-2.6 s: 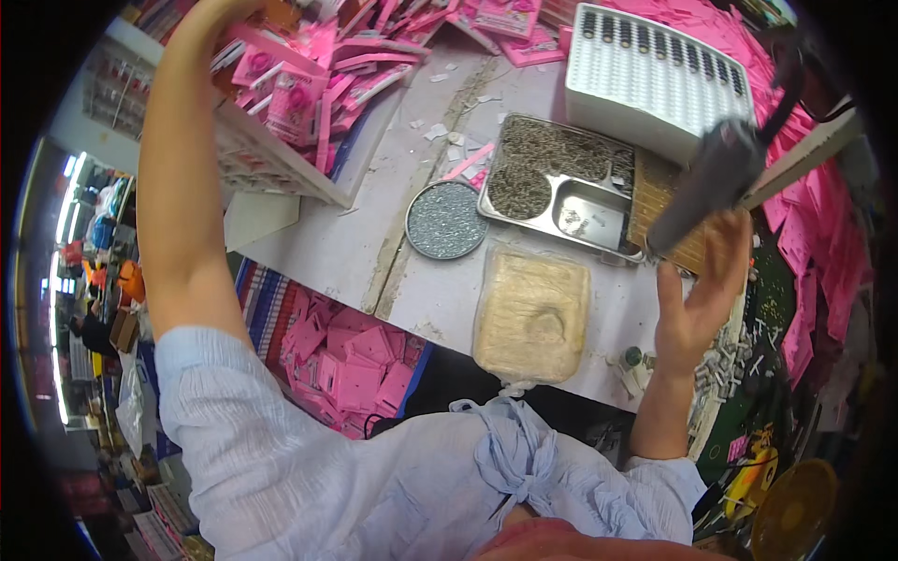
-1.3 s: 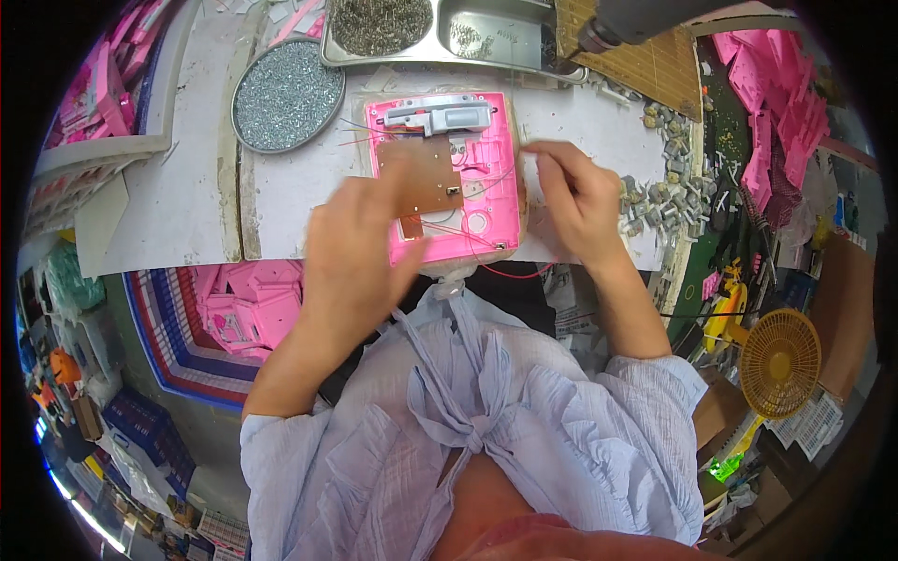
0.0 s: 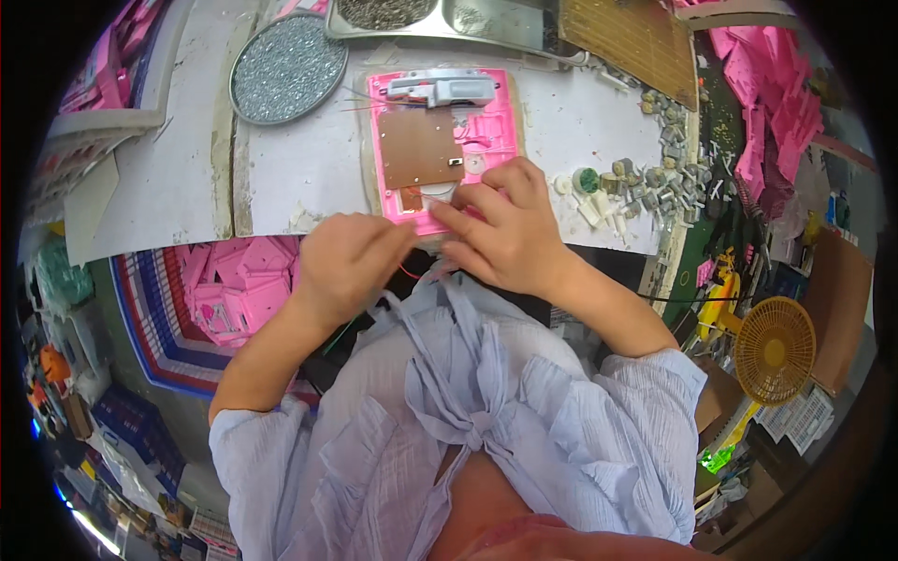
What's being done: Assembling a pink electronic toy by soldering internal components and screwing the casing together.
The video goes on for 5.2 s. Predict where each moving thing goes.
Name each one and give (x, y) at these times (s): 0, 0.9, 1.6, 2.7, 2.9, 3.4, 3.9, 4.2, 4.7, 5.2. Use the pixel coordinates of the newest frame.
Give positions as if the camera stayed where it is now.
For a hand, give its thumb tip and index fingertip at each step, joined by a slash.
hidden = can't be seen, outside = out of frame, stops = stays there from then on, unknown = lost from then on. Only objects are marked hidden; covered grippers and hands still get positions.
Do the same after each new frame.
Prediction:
white plastic latch piece: hidden hidden hidden hidden hidden (602, 101) (619, 168) (566, 206) (504, 218) (585, 235)
left hand: (405, 249)/(407, 236) (395, 254)/(391, 242) (389, 263)/(388, 248) (396, 250)/(393, 235) (391, 251)/(391, 237) (391, 240)/(400, 214) (477, 7)/(476, 1) (442, 160)/(445, 142) (469, 226)/(470, 208) (486, 166)/(478, 153)
right hand: (450, 242)/(442, 207) (571, 71)/(560, 45) unknown

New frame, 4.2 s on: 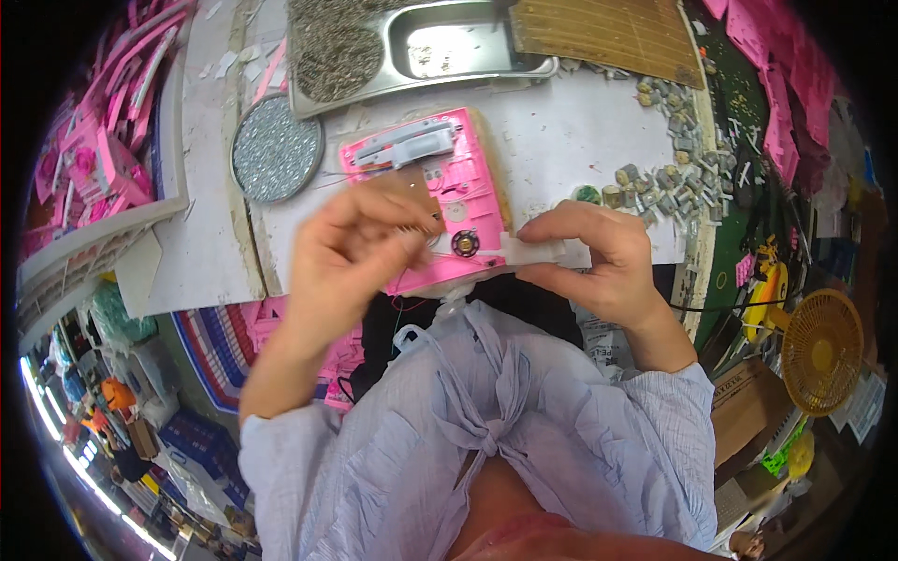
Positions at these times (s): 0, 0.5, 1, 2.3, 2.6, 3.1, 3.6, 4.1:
white plastic latch piece: (533, 250) (472, 272) (567, 272) (457, 209) (471, 210) stops
small silver motor: hidden hidden hidden hidden (621, 176) (537, 193) (623, 239) (628, 239)
left hand: (404, 228)/(403, 210) (451, 277)/(452, 258) (476, 204)/(467, 192) (446, 246)/(453, 225) (442, 245)/(448, 227) (532, 210)/(523, 199) (601, 3)/outside outside
right hand: (527, 269)/(527, 233) (496, 285)/(483, 263) (564, 294)/(562, 253) (476, 225)/(465, 203) (630, 179)/(623, 157) (559, 207)/(556, 178) (647, 282)/(652, 257) (648, 279)/(651, 256)

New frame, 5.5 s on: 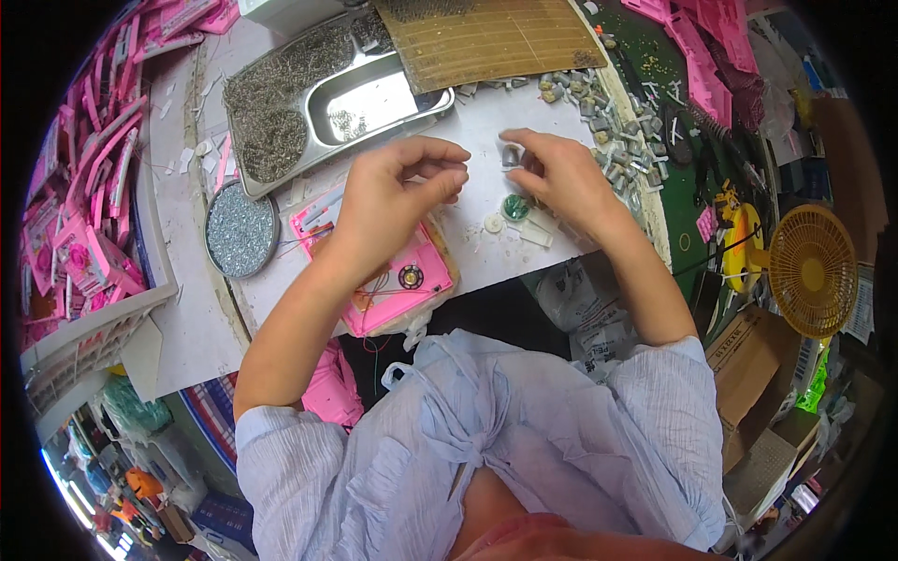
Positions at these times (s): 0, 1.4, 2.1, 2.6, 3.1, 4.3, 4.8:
small silver motor: (511, 156) hidden (495, 150) (464, 184) (547, 212) (434, 271) (423, 291)
left hand: (462, 178)/(458, 157) (426, 178)/(434, 217) (354, 269)/(357, 258) (399, 250)/(394, 235) (440, 265)/(439, 250) (428, 300)/(415, 282) (418, 303)/(405, 292)
right hand: (515, 166)/(510, 135) (450, 194)/(451, 177) (504, 96)/(505, 80) (471, 199)/(473, 174) (555, 234)/(538, 192) (445, 294)/(423, 251) (432, 291)/(415, 259)

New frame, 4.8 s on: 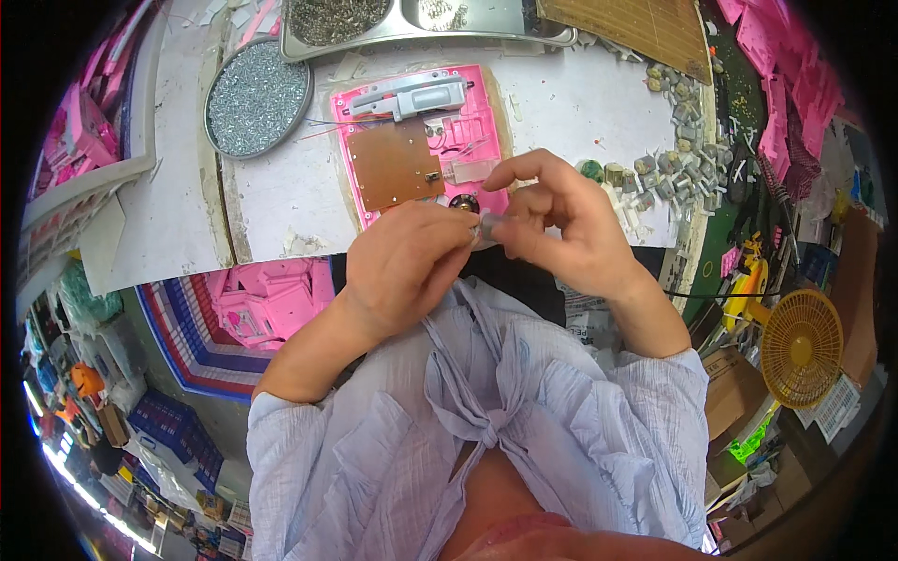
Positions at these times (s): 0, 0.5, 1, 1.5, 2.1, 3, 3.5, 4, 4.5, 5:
small silver motor: (487, 231) (478, 236) (533, 184) (495, 175) (483, 179) (481, 180) (480, 166) (474, 127) hidden hidden
left hand: (468, 242)/(467, 227) (455, 243)/(454, 226) (466, 165)/(464, 144) (447, 219)/(445, 201) (461, 193)/(454, 181) (450, 192)/(447, 176) (411, 158)/(392, 129) (391, 180)/(387, 175) (385, 174)/(378, 165) (391, 191)/(385, 143)
right hand: (496, 235)/(486, 190) (502, 253)/(492, 238) (541, 202)/(543, 180) (515, 193)/(511, 169) (499, 199)/(493, 172) (500, 202)/(487, 177) (498, 180)/(492, 154) (490, 142)/(484, 114) (451, 138)/(449, 117) (448, 142)/(436, 128)

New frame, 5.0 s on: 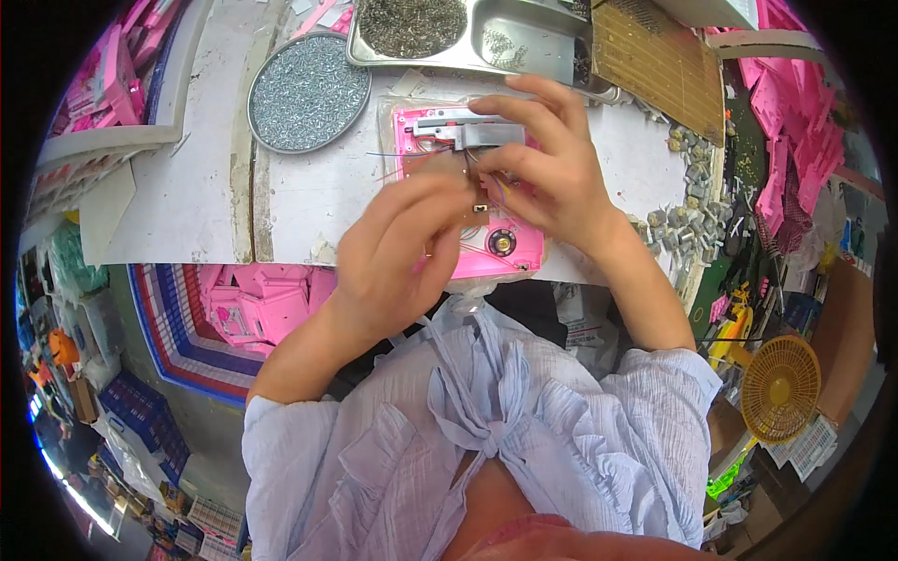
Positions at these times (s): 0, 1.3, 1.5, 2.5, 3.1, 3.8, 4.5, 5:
black soldering iron: hidden (769, 318) (769, 315) (607, 250) (605, 257) (613, 261) (601, 247) (593, 243)
left hand: (444, 216)/(457, 171) (502, 199)/(510, 192) (501, 203)/(509, 195) (502, 186)/(501, 179) (500, 185)/(499, 177) (499, 187)/(498, 178) (506, 175)/(504, 167) (504, 176)/(503, 168)
right hand: (497, 177)/(492, 163) (781, 331)/(779, 313) (775, 334)/(777, 317) (586, 254)/(607, 237) (584, 258)/(611, 243) (590, 263)/(618, 250) (578, 246)/(603, 233) (572, 246)/(595, 232)

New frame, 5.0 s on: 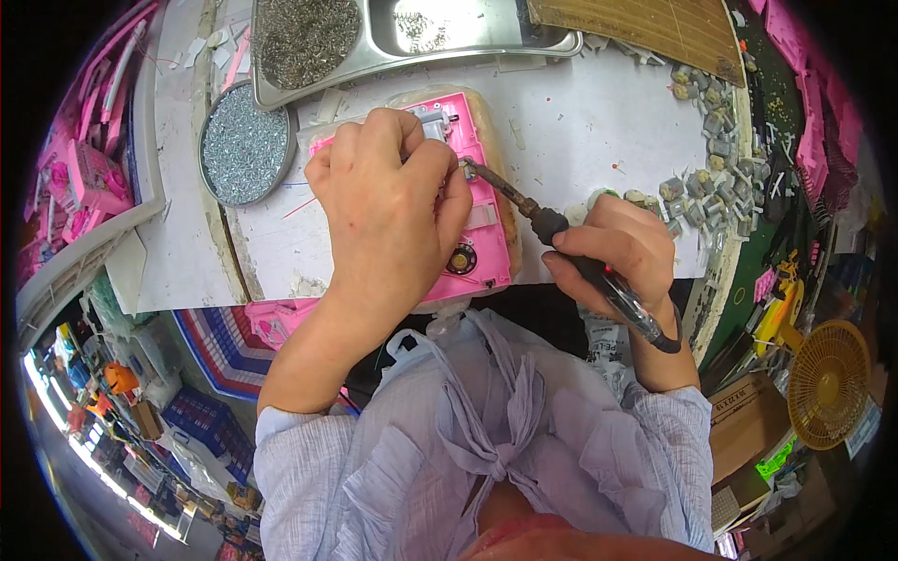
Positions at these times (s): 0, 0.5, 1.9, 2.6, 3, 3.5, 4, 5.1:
black soldering iron: (570, 245) (579, 249) (566, 197) (435, 112) (450, 184) (536, 236) (516, 251) (527, 255)
left hand: (449, 181)/(441, 174) (450, 179)/(439, 174) (383, 173)/(379, 161) (380, 168)/(384, 158) (396, 179)/(387, 174) (390, 181)/(380, 175) stops
right hand: (548, 249)/(564, 234) (552, 250)/(572, 238) (533, 233)/(562, 173) (395, 149)/(396, 73) (436, 203)/(419, 173) (502, 233)/(534, 218) (483, 243)/(500, 232) (504, 246)/(508, 246)

